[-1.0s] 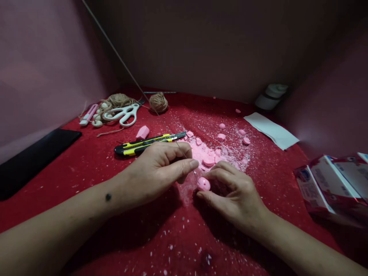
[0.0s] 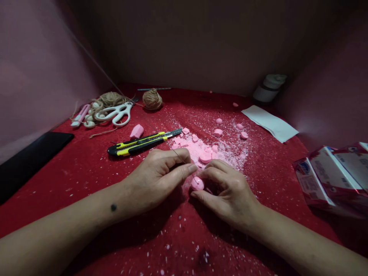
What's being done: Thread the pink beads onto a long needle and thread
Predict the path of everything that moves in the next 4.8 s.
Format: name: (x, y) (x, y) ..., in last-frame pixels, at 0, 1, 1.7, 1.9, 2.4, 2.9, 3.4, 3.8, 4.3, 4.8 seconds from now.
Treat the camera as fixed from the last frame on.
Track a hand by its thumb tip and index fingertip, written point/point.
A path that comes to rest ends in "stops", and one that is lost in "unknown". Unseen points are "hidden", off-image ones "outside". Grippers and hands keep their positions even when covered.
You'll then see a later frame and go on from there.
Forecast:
long thin wire needle: (118, 89) (172, 95) (180, 97) (202, 97) (200, 97) (187, 149) (208, 98) (184, 97) (181, 106) (188, 156)
left hand: (193, 166)/(185, 181) (198, 172)/(191, 185) (198, 173)/(194, 185) (196, 174)/(188, 187) (196, 171)/(188, 181) (206, 176)/(202, 183) (206, 178)/(198, 193) (198, 167)/(193, 173) (206, 181)/(205, 187) (206, 182)/(202, 193)
right hand: (198, 186)/(197, 185) (196, 185)/(199, 188) (195, 184)/(198, 187) (195, 184)/(199, 188) (195, 183)/(198, 188) (197, 184)/(199, 187) (195, 183)/(201, 188) (195, 182)/(199, 187) (194, 184)/(200, 189) (193, 184)/(205, 189)

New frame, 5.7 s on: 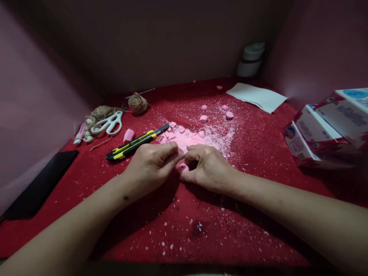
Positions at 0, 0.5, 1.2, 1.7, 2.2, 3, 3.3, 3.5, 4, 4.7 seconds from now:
long thin wire needle: (166, 137) (150, 106) (185, 93) (172, 94) (153, 131) (145, 96) (161, 138) (163, 141) (162, 142) (117, 83)
left hand: (180, 157)/(171, 168) (188, 159)/(184, 168) (186, 160)/(177, 173) (184, 168)/(177, 182) (175, 155)/(172, 164) (176, 162)/(171, 172) (179, 162)/(175, 172) (178, 161)/(172, 174) (178, 162)/(170, 176) (173, 153)/(165, 164)
right hand: (183, 168)/(186, 172) (184, 170)/(185, 172) (184, 170)/(187, 172) (183, 171)/(190, 173) (185, 171)/(192, 173) (184, 171)/(191, 173) (184, 171)/(192, 171) (184, 172)/(191, 170) (184, 171)/(190, 174) (185, 170)/(194, 172)

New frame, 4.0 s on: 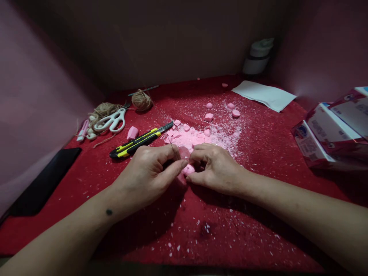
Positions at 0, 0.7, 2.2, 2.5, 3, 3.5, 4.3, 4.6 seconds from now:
round pink bead: (189, 170) (189, 169) (192, 163) (192, 162) (193, 161) (191, 166) stops
long thin wire needle: (169, 140) (124, 77) (126, 80) (121, 75) (113, 78) (119, 87) (179, 96) (136, 90)
left hand: (185, 161)/(177, 175) (180, 152)/(172, 162) (182, 147)/(173, 155) (180, 147)/(171, 155) (179, 147)/(170, 156) (178, 167)/(178, 172) (189, 168)/(188, 175) (181, 156)/(178, 163)
right hand: (190, 170)/(196, 173) (191, 169)/(201, 171) (195, 167)/(197, 165) (195, 166)/(196, 164) (195, 167)/(196, 163) (193, 168)/(202, 169) (192, 170)/(197, 172) (192, 167)/(197, 171)

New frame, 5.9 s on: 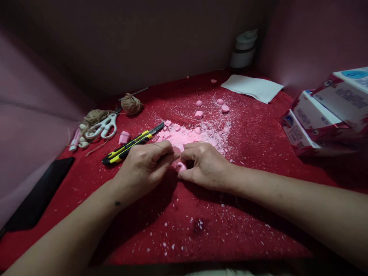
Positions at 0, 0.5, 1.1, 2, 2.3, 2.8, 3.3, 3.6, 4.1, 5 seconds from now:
long thin wire needle: (72, 120) (78, 100) (112, 122) (148, 145) (150, 133) (154, 112) (159, 88) (138, 91) (123, 105) (84, 142)
left hand: (174, 156)/(169, 165) (178, 155)/(170, 165) (176, 157)/(167, 168) (178, 156)/(171, 166) (183, 166)/(182, 175) (182, 166)/(180, 176) (181, 165)/(175, 179) (180, 159)/(176, 169) unknown

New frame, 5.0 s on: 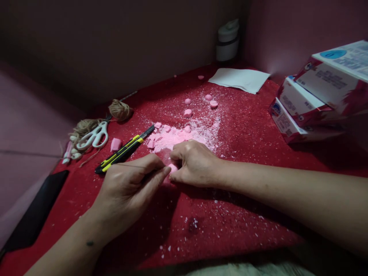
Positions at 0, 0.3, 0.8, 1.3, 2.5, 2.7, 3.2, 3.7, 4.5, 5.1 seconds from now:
long thin wire needle: (57, 157) (69, 111) (57, 139) (125, 111) (60, 128) (84, 102) (59, 140) (59, 138) (60, 136) (70, 123)
left hand: (167, 171)/(167, 177) (157, 162)/(156, 167) (166, 162)/(166, 166) (164, 170)/(161, 178) (167, 161)/(164, 167) (160, 159)/(156, 163) (170, 165)/(167, 174) (163, 171)/(159, 181) (168, 163)/(167, 174) (169, 163)/(168, 172)

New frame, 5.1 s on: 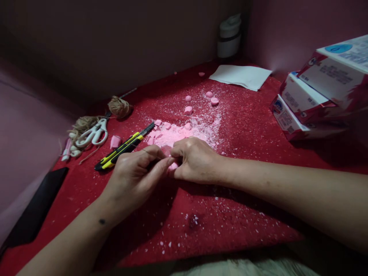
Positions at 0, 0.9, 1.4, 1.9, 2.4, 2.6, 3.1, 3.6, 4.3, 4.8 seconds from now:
long thin wire needle: (69, 117) (102, 110) (138, 149) (60, 148) (138, 150) (105, 107) (141, 149) (64, 133) (113, 106) (136, 154)
left hand: (170, 159)/(169, 168) (163, 161)/(157, 172) (163, 160)/(159, 169) (163, 158)/(160, 166) (165, 157)/(164, 165) (167, 165)/(164, 174) (166, 162)/(163, 172) (168, 159)/(166, 167) (170, 165)/(166, 177) (168, 158)/(166, 171)

